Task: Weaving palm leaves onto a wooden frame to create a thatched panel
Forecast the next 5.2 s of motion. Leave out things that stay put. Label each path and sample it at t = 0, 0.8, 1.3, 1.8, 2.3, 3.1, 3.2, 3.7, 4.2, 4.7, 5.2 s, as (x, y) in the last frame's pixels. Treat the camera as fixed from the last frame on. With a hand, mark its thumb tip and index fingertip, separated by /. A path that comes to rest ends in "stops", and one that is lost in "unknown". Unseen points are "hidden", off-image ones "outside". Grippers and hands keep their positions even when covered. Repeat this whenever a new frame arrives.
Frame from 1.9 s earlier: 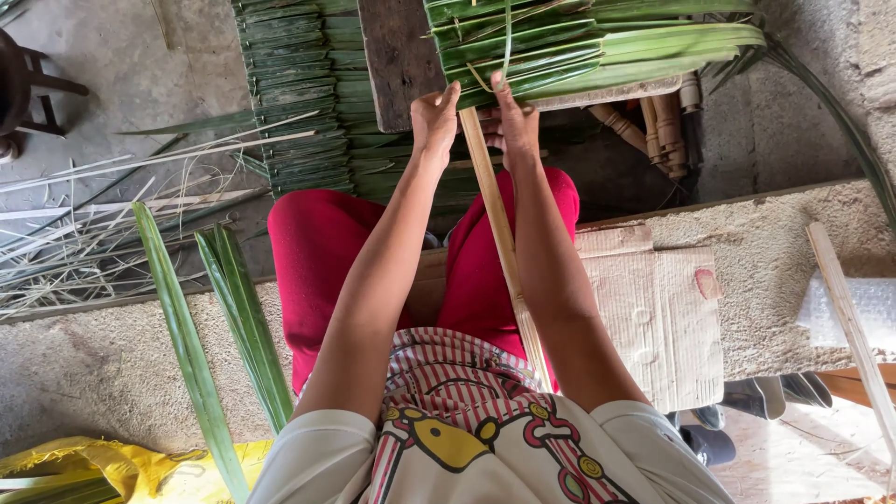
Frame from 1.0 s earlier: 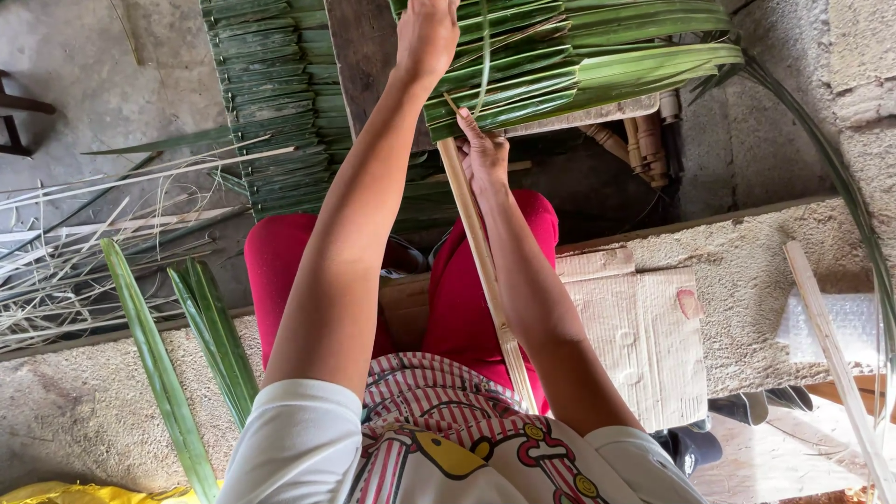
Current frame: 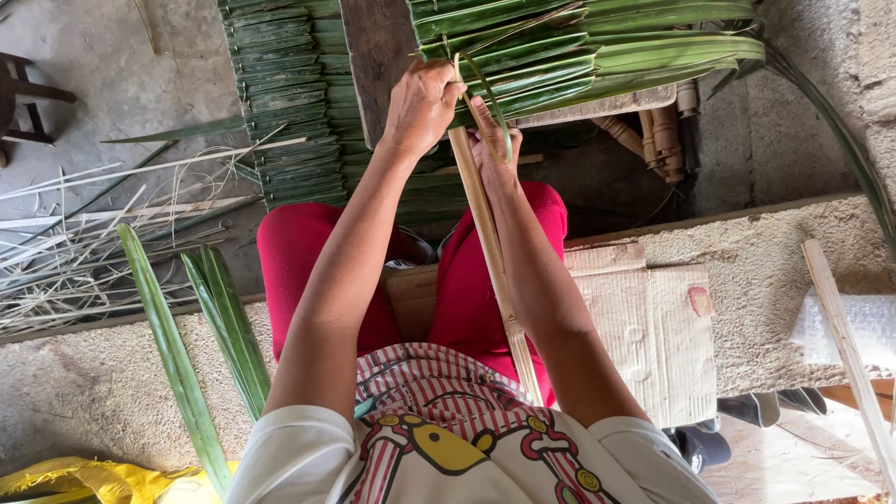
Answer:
thatched palm panel on a bamboo slat: (567, 48) (570, 21) outside (561, 3) stops
thin binding strip: (480, 81) (498, 88) (491, 64) stops
broad green palm leaf: (172, 357) (172, 357) (172, 357) (172, 357) (190, 421) (143, 470) (127, 488) (105, 500) outside stops
narrow green palm leaf: (225, 343) (225, 343) (225, 343) (225, 343) (225, 343) (225, 343) (225, 343) (225, 343) (241, 386) (231, 409) (219, 423)
left hand: (458, 84)/(447, 99) (468, 104)/(467, 108) (386, 148)/(387, 136) (171, 350)/(165, 346) (219, 388)/(196, 392) (176, 409)/(187, 406) (148, 414)/(174, 414) (141, 402)/(153, 414) (268, 377)/(238, 385) (264, 379)/(249, 388) (247, 384)/(229, 392)
right hand: (474, 99)/(486, 115) (483, 109)/(496, 128) (487, 115)/(481, 126) (511, 148)/(506, 134) (508, 145)/(503, 140) (496, 161)/(485, 149) (498, 159)/(486, 148) (495, 164)/(479, 154) (492, 165)/(479, 157) stops

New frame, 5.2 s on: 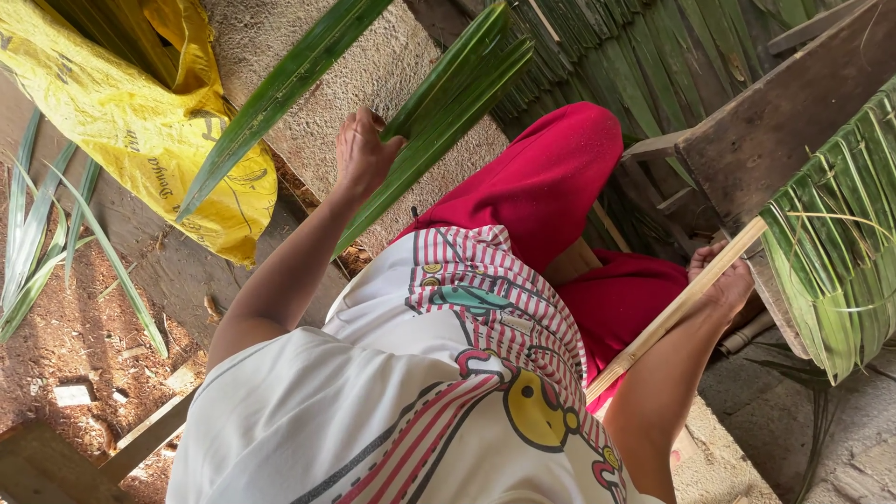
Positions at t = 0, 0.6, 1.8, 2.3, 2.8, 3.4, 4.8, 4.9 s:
narrow green palm leaf: (378, 143) (339, 153) (375, 147) stops
pair of long green palm leaves: hidden hidden hidden hidden hidden (521, 62) (746, 157) (761, 164)
left hand: (398, 139)/(380, 126) (381, 108)/(368, 104) unknown
right hand: (724, 254)/(726, 241) (727, 255)/(727, 241) (744, 260)/(747, 253) (766, 338)/(773, 331) (620, 192)/(634, 171) (547, 48)/(531, 11) (665, 203)/(662, 175) (668, 247)/(672, 216)

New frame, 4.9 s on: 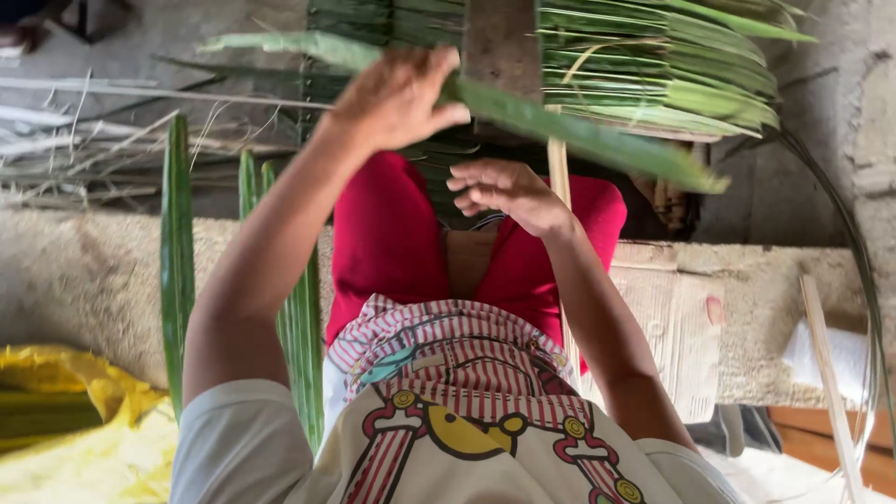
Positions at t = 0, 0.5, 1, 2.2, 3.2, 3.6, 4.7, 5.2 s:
pair of long green palm leaves: (455, 92) (495, 122) (493, 121) (521, 141) (619, 133) (620, 145) (618, 158) (616, 160)
left hand: (469, 113)/(449, 61) (542, 136)/(507, 116) (550, 122)/(503, 113) (558, 127)/(521, 139) (561, 115)/(550, 123) (548, 129)/(533, 130) (527, 91)/(526, 107) (535, 96)/(533, 104)
right hand: (471, 194)/(455, 172) (590, 154)/(583, 153) (573, 110)/(569, 127) (564, 116)/(565, 135) (635, 126)/(606, 150) (628, 119)/(616, 142) (625, 149)/(614, 160) (622, 145)/(618, 170)

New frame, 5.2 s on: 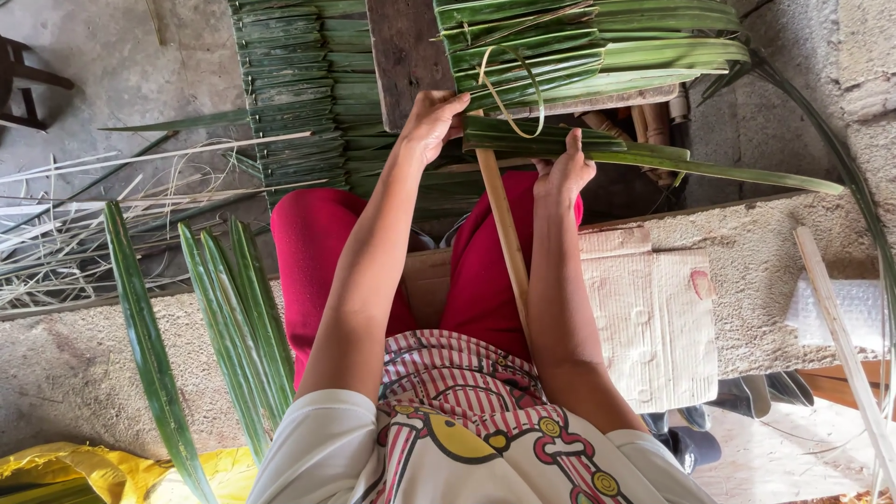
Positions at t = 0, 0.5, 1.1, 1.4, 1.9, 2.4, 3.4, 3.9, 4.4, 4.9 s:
pair of long green palm leaves: (574, 144) (574, 140) (575, 144) (574, 143) (572, 141) (568, 138) (570, 111) stops
left hand: (473, 96)/(473, 104) (464, 99)/(460, 90) (462, 117)/(486, 121) (464, 123)/(474, 123) (468, 114)/(463, 110) (466, 105)/(458, 113) (467, 89)/(456, 103) (468, 138)/(480, 128) (455, 130)/(483, 138) (441, 116)/(465, 124)
right hand: (578, 127)/(583, 150) (576, 125)/(579, 147) (582, 137)/(578, 146) (582, 141)/(582, 152) (576, 137)/(578, 148) (571, 130)/(572, 138) (566, 113)/(572, 117) (566, 121)/(568, 128) (563, 111)/(557, 122) (566, 106)/(553, 124)

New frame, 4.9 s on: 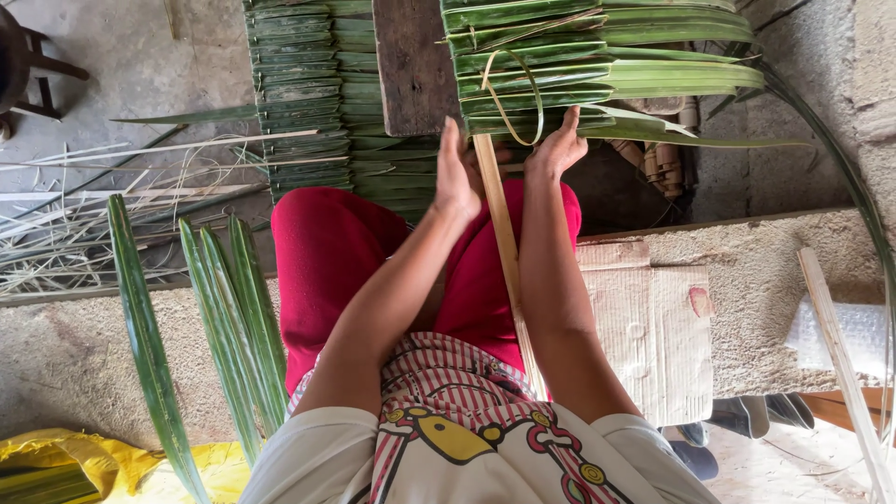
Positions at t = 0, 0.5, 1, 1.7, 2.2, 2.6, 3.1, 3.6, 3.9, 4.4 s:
thin binding strip: (519, 60) (519, 60) (519, 60) (519, 60) (508, 75) (520, 62) (522, 68) (520, 68) (519, 71) (519, 75)
pair of long green palm leaves: (580, 122) (582, 117) (574, 105) (576, 115) (579, 117) (585, 115) (590, 117) stops
left hand: (453, 118)/(476, 127) (485, 97)/(458, 123) (489, 103)/(449, 126) (482, 94)/(456, 76) (489, 78)/(474, 84) (452, 79)/(454, 77) (476, 125)/(481, 131) (460, 113)/(462, 109) (468, 122)/(473, 126) (471, 135)/(481, 128)
right hand: (579, 112)/(565, 129) (576, 96)/(564, 135) (546, 86)/(555, 117) (501, 97)/(501, 110) (502, 99)/(503, 111) (509, 90)/(507, 96) (516, 88)/(522, 108) (517, 90)/(519, 113) stops

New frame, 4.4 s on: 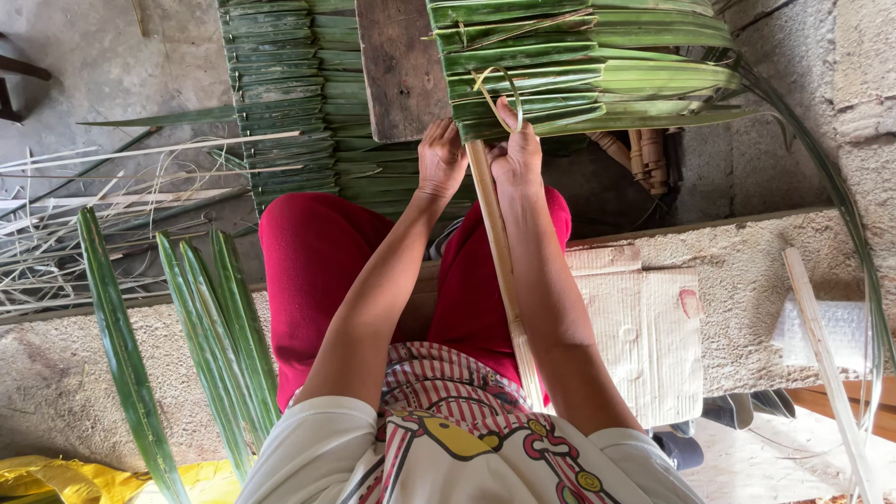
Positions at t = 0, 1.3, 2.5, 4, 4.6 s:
thatched palm panel on a bamboo slat: (577, 67) (585, 48) outside outside (561, 2)
thin binding strip: (504, 74) (495, 78) (503, 276) (536, 58) (505, 46)
pair of long green palm leaves: (574, 123) (582, 117) (581, 105) (610, 105) (573, 111)
left hand: (457, 136)/(467, 129) (483, 96)/(484, 97) (613, 428)/(590, 420) (514, 73)/(515, 68) (406, 203)/(407, 196)
right hand: (498, 96)/(504, 116) (503, 95)/(512, 111) (503, 87)/(517, 102) (541, 91)/(541, 90) (500, 156)/(472, 168)

